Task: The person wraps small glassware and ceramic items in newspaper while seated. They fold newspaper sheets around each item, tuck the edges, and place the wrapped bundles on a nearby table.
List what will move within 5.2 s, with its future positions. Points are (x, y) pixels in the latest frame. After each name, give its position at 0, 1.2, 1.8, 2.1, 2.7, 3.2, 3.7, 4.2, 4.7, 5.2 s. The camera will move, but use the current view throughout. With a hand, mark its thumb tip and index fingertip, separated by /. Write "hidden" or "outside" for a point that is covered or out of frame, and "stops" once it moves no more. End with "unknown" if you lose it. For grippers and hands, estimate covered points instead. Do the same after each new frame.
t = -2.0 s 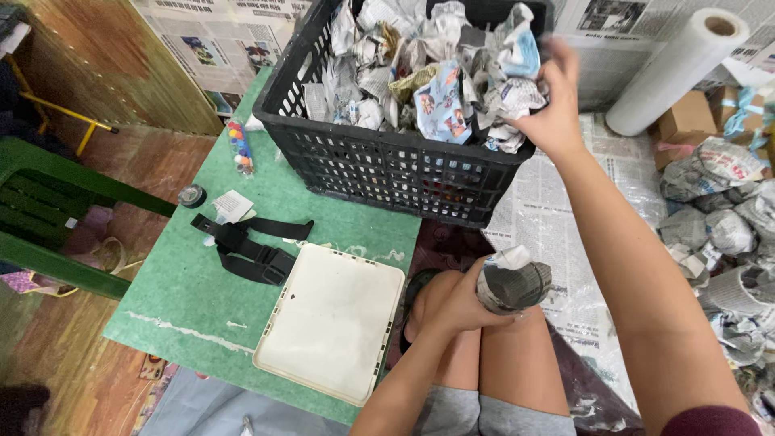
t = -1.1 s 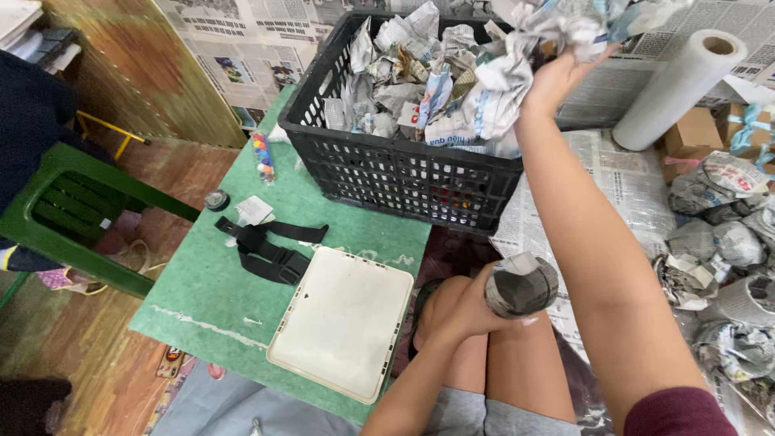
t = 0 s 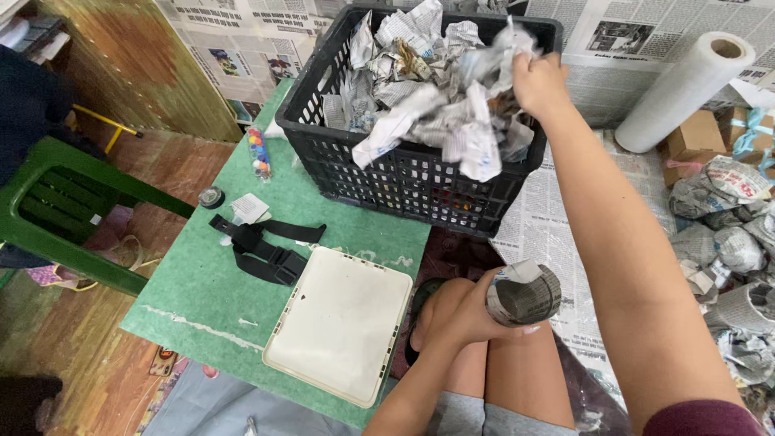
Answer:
tall glass wrapped in newspaper: (523, 294) (520, 308) (515, 312) (515, 315) (513, 315) (507, 313) (510, 308) (516, 313) (514, 309) (514, 316)
crumpled newspaper scrap: (424, 111) (564, 279) (505, 340) (527, 302) (543, 340) (522, 314) (525, 310) (532, 310) (531, 310) (517, 307)
crumpled newspaper with a blue stripe: (482, 115) (503, 78) stops
left hand: (529, 333)/(511, 270) (530, 338)/(507, 275) (518, 343)/(514, 304) (532, 348)/(517, 286) (526, 347)/(512, 279) (525, 344)/(507, 277) (522, 340)/(504, 281) (531, 348)/(520, 281) (530, 347)/(518, 280) (530, 349)/(512, 283)
right hand: (509, 69)/(531, 61) (548, 236)/(550, 199) (529, 357)/(549, 348) (537, 322)/(543, 291) (560, 381)/(542, 326) (540, 345)/(526, 315) (522, 345)/(535, 318) (527, 329)/(530, 323) (529, 335)/(530, 318) (567, 331)/(574, 321)

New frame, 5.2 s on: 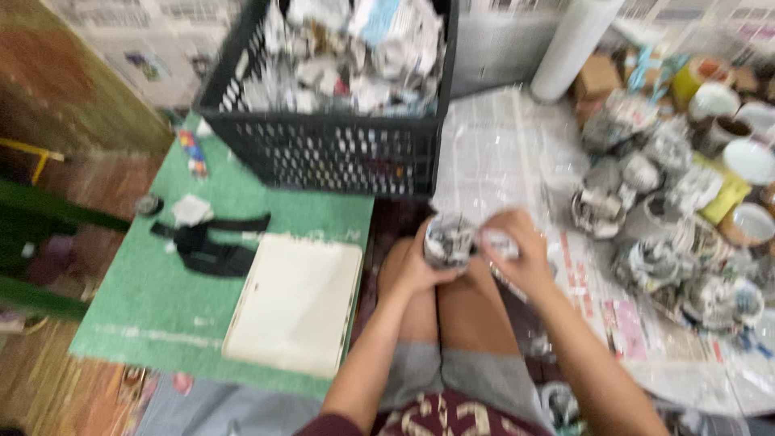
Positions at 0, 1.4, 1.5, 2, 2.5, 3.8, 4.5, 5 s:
tall glass wrapped in newspaper: (448, 243) (495, 233) (497, 235) (518, 238) (575, 244) (627, 144) (609, 127) (619, 125)
crumpled newspaper scrap: (449, 235) (493, 193) (494, 194) hidden hidden hidden hidden hidden
left hand: (465, 269)/(442, 215) (511, 236)/(488, 199) (516, 234)/(492, 199) (504, 205)/(521, 215) (559, 209)/(596, 225) (560, 172)/(560, 167) (588, 142)/(580, 132) (607, 151)/(602, 127)
right hand: (480, 236)/(483, 225) (537, 268)/(528, 227) (513, 263)/(521, 236) (534, 295)/(560, 241) (577, 277)/(590, 238) (622, 119)/(642, 117) (595, 117)/(638, 117) (602, 131)/(658, 129)

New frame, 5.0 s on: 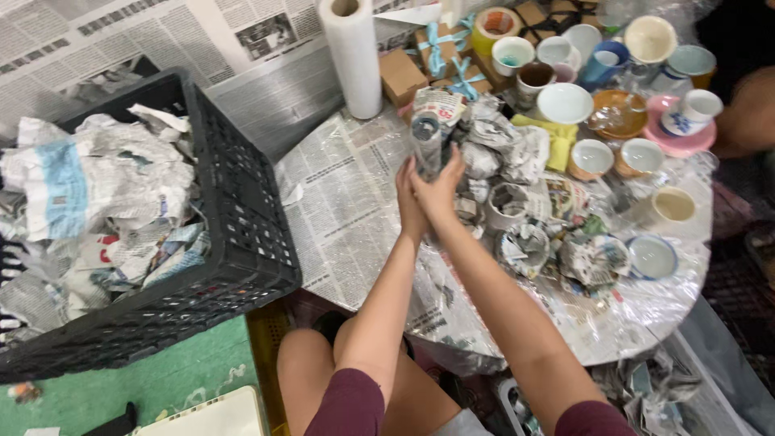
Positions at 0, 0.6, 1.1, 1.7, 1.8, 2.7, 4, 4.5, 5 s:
crumpled newspaper with a blue stripe: (94, 179) (94, 179) (94, 179) (94, 179) (94, 179) (76, 241) (257, 387) (258, 394) (43, 271)
small blue and white ceramic cup: (650, 257) (642, 263) (684, 276) (397, 271) (388, 268) (381, 259) stops
left hand: (427, 179)/(412, 158) (427, 236)/(426, 222) (444, 284)/(446, 276) (375, 294)/(363, 280) (373, 296)/(355, 284) (100, 288)/(81, 275) (253, 415)/(250, 395) (294, 416)/(297, 380) (101, 275)/(58, 239)
right hand: (411, 165)/(456, 143) (651, 251)/(664, 244) (682, 295)/(676, 295) (405, 282)/(411, 271) (395, 278)/(403, 267) (329, 311)/(353, 280) (308, 381)/(306, 366) (264, 407)/(239, 409) (188, 239)/(152, 165)

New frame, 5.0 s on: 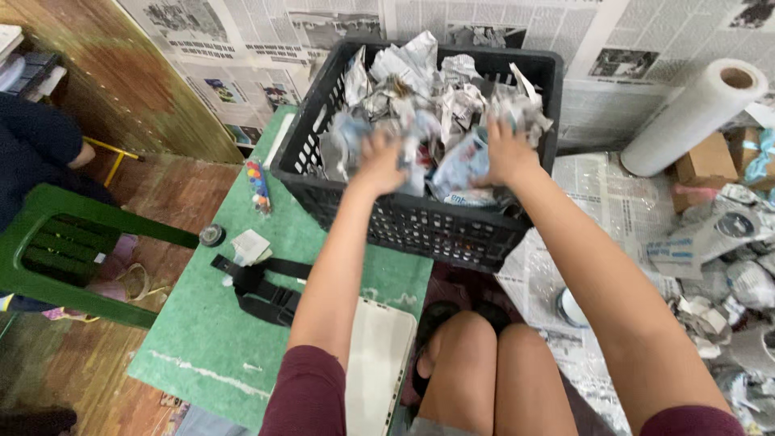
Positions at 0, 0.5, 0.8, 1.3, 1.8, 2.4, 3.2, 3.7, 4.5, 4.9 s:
newspaper sheet with blue print: hidden hidden hidden hidden (434, 53) (520, 287) (537, 361) (522, 344) (504, 374) (491, 383)
left hand: (405, 172)/(400, 129) (448, 200)/(453, 195) (458, 156)/(423, 125) (460, 180)/(430, 183) (454, 145)/(424, 138) (483, 269)/(486, 258) (526, 373)/(515, 359) (441, 361)/(424, 340) (511, 404)/(518, 372) (515, 413)/(486, 366)
right hand: (471, 185)/(492, 114) (444, 116)/(459, 96) (445, 165)/(446, 169) (409, 76)/(460, 61) (450, 42)/(446, 45) (561, 275)/(577, 254) (588, 373)/(591, 364) (605, 410)/(634, 398) outside/(579, 417) (580, 389)/(570, 391)

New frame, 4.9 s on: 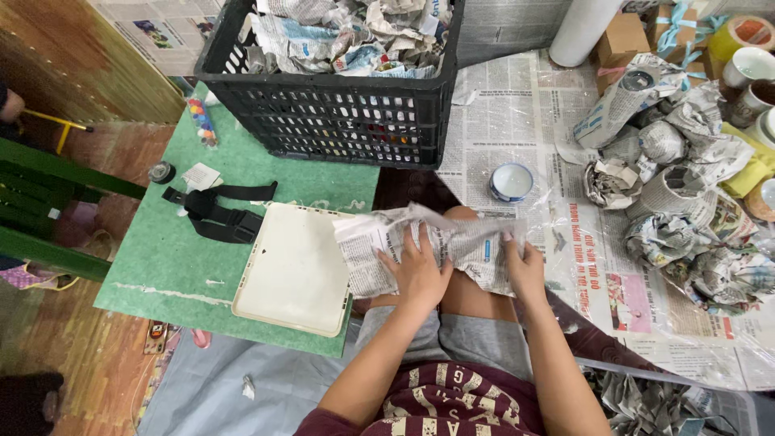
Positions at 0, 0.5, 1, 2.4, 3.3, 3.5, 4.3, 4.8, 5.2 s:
small blue and white ceramic cup: (511, 183) (511, 183) (517, 179) (461, 233) (443, 257) (448, 255) (439, 254) (438, 259) (442, 261)
newspaper sheet with blue print: (430, 248) (441, 219) (439, 230) (438, 249) (459, 252) (461, 249) (456, 278) (447, 283) (451, 285)
left hand: (448, 262)/(419, 227) (478, 255)/(473, 212) (494, 275)/(486, 229) (467, 286)/(463, 273) (422, 248)/(438, 249) (433, 254)/(439, 244) (443, 267)/(438, 257) (396, 236)/(399, 226) (437, 245)/(438, 229)
right hand: (507, 242)/(500, 248) (532, 206)/(523, 190) (516, 201)/(525, 191) (468, 263)/(468, 250) (449, 276)/(450, 253) (454, 278)/(459, 245) (448, 233)/(445, 226) (447, 263)/(443, 252) (469, 257)/(459, 243)

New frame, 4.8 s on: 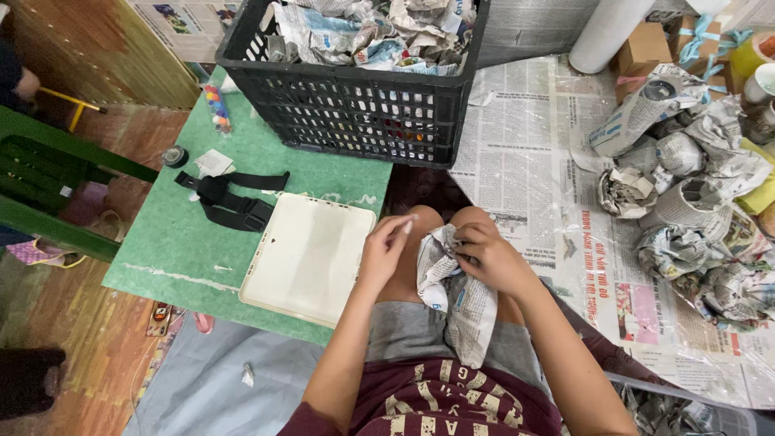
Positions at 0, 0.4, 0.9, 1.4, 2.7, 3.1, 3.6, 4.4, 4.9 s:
newspaper sheet with blue print: (458, 281) (460, 284) (449, 270) (443, 261) (443, 253) (447, 250) stops
left hand: (409, 231)/(412, 222) (448, 243)/(449, 228) (444, 241)/(447, 229) (415, 250)/(422, 229) (416, 271)/(417, 241) (450, 279)/(449, 244) (452, 276)/(450, 251) (450, 274)/(447, 266) (453, 279)/(446, 269)
right hand: (459, 261)/(455, 250) (481, 257)/(472, 242) (477, 248)/(466, 252) (474, 281)/(452, 259) (450, 277)/(453, 264) (451, 274)/(456, 263) (458, 265)/(461, 239) (457, 267)/(449, 250) (460, 271)/(455, 256)

